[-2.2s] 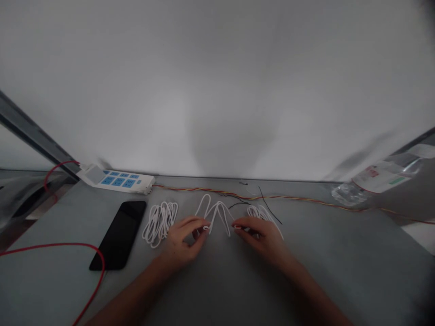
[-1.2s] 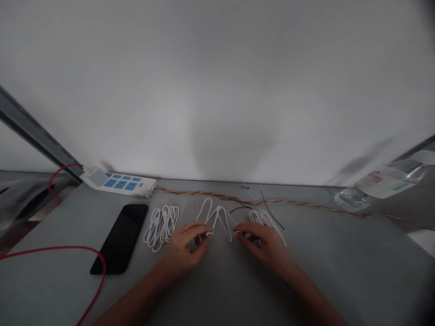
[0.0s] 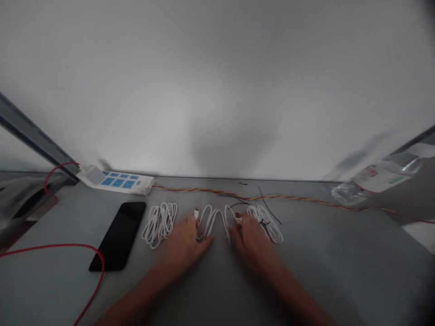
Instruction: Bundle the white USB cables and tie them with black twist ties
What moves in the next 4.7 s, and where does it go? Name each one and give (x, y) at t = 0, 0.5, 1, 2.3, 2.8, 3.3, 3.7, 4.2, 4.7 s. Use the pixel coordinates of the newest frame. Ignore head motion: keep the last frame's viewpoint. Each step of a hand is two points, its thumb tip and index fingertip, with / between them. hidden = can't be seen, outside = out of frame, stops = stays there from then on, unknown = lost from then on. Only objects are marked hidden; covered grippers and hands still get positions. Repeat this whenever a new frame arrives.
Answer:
left hand: (209, 235)/(199, 227) (208, 239)/(203, 230) (216, 234)/(200, 228) (216, 232)/(206, 227) (220, 234)/(212, 222) (224, 239)/(226, 239) (221, 232)/(220, 229) (218, 228)/(217, 227) (214, 224)/(212, 223)
right hand: (232, 227)/(233, 225) (233, 234)/(237, 233) (226, 230)/(239, 230) (226, 228)/(243, 229) (225, 229)/(242, 229) (225, 231)/(242, 233) (226, 226)/(244, 229) (230, 222)/(249, 225) (229, 221)/(247, 223)

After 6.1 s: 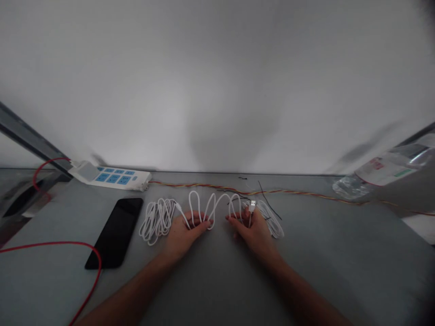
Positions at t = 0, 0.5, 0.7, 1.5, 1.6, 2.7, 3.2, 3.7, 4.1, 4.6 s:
white USB cable: (214, 209) (214, 209) (214, 209) (218, 217) (219, 222) (219, 230) (212, 219) (219, 220) (222, 222) (211, 213)
left hand: (212, 221)/(208, 219) (211, 222)/(208, 220) (212, 221)/(209, 220) (221, 236)/(220, 219) (216, 228)/(219, 214) (220, 235)/(218, 211) (210, 227)/(194, 203) (216, 227)/(226, 216) (221, 230)/(231, 219) (208, 217)/(211, 228)
right hand: (228, 215)/(245, 217) (228, 215)/(245, 218) (228, 215)/(246, 218) (224, 224)/(236, 224) (221, 226)/(229, 226) (225, 225)/(221, 235) (224, 223)/(216, 217) (219, 229)/(220, 224) (220, 230)/(224, 224) (242, 210)/(239, 201)

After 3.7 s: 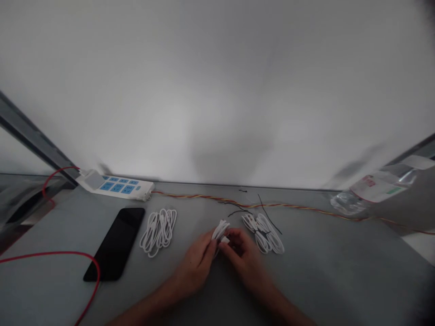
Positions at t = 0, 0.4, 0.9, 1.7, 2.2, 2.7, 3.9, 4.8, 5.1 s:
white USB cable: (220, 233) (224, 234) (210, 224) (217, 233) (219, 231) (220, 231) (221, 231) (217, 249) (223, 245)
black twist tie: (238, 211) (238, 211) (238, 211) (235, 222) (225, 233) (217, 239) (224, 234) (217, 248) (221, 247)
left hand: (217, 240)/(227, 228) (222, 244)/(232, 232) (210, 229)/(212, 241) (214, 236)/(214, 217) (218, 236)/(225, 245) (215, 239)/(224, 231) (211, 259)/(228, 234) (211, 248)/(222, 243) (217, 248)/(221, 247)
right hand: (220, 242)/(222, 237) (221, 243)/(225, 237) (243, 223)/(240, 214) (241, 224)/(239, 227) (221, 237)/(219, 248) (216, 240)/(218, 259) (225, 237)/(221, 241) (223, 248)/(218, 254) (226, 245)/(221, 252)

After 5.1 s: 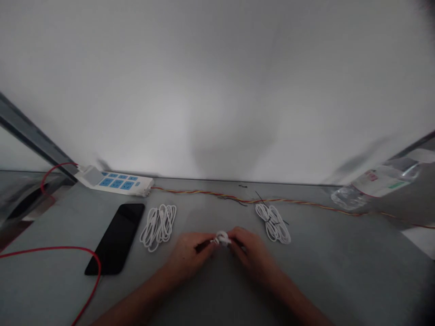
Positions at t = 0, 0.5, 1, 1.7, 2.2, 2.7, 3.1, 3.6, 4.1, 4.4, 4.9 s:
white USB cable: (222, 239) (246, 223) (256, 213) stops
black twist tie: (221, 242) (247, 223) (257, 224) (257, 224) (257, 224) (257, 224) (257, 224) (257, 224) (257, 224) hidden hidden
white USB cable: (166, 223) (166, 211) (206, 225) (216, 231) (220, 233) (221, 233) (220, 233) (221, 226) (218, 223) (216, 221) (215, 220)
left hand: (216, 243)/(220, 241) (185, 219)/(183, 210) (201, 230)/(204, 217) (213, 230)/(218, 222) (214, 233)/(215, 225) (214, 233)/(213, 222) (205, 228)/(208, 222) (188, 209)/(188, 205) (183, 205)/(182, 197) (188, 214)/(189, 203) (189, 208)/(191, 205)
right hand: (225, 240)/(221, 246) (252, 221)/(252, 228) (228, 237)/(224, 230) (225, 233)/(223, 217) (230, 224)/(230, 213) (241, 218)/(235, 210) (239, 219)/(234, 214) (276, 211)/(276, 210) (268, 209)/(269, 208) (247, 217)/(248, 213) (246, 218)/(242, 215)

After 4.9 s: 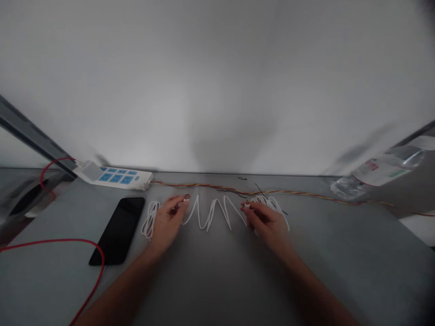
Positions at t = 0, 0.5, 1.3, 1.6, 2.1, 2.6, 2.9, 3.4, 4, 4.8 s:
left hand: (189, 201)/(190, 198) (201, 216)/(206, 211) (204, 221)/(211, 216) (204, 221)/(211, 216) (204, 221)/(209, 216) stops
right hand: (245, 208)/(241, 206) (239, 216)/(234, 213) (238, 221)/(230, 216) (237, 222)/(230, 217) (238, 221)/(231, 217) (238, 221)/(232, 218) (239, 220)/(232, 217) (239, 221)/(233, 218) (238, 220)/(232, 217) (238, 214)/(234, 210)

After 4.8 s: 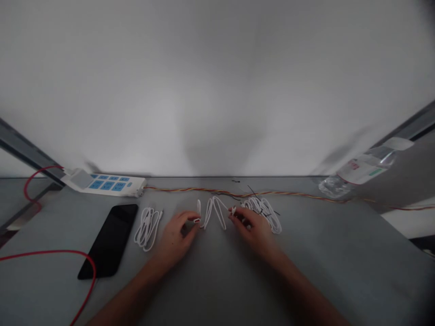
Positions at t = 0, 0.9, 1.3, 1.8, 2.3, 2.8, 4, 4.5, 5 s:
white USB cable: (213, 209) (210, 226) (208, 218) (217, 223) (219, 222) (216, 221) (213, 213) (212, 216) (217, 227)
left hand: (198, 223)/(202, 219) (203, 233)/(196, 229) (204, 225)/(192, 220) (218, 234)/(207, 226) (209, 224)/(206, 214) (214, 231)/(205, 224) (208, 226)/(198, 226) (208, 228)/(204, 217) (217, 235)/(204, 233)
right hand: (232, 217)/(228, 214) (225, 239)/(230, 232) (218, 237)/(230, 226) (219, 225)/(237, 227) (227, 218)/(239, 225) (222, 222)/(237, 226) (237, 212)/(255, 217) (228, 217)/(246, 220) (218, 227)/(236, 227)

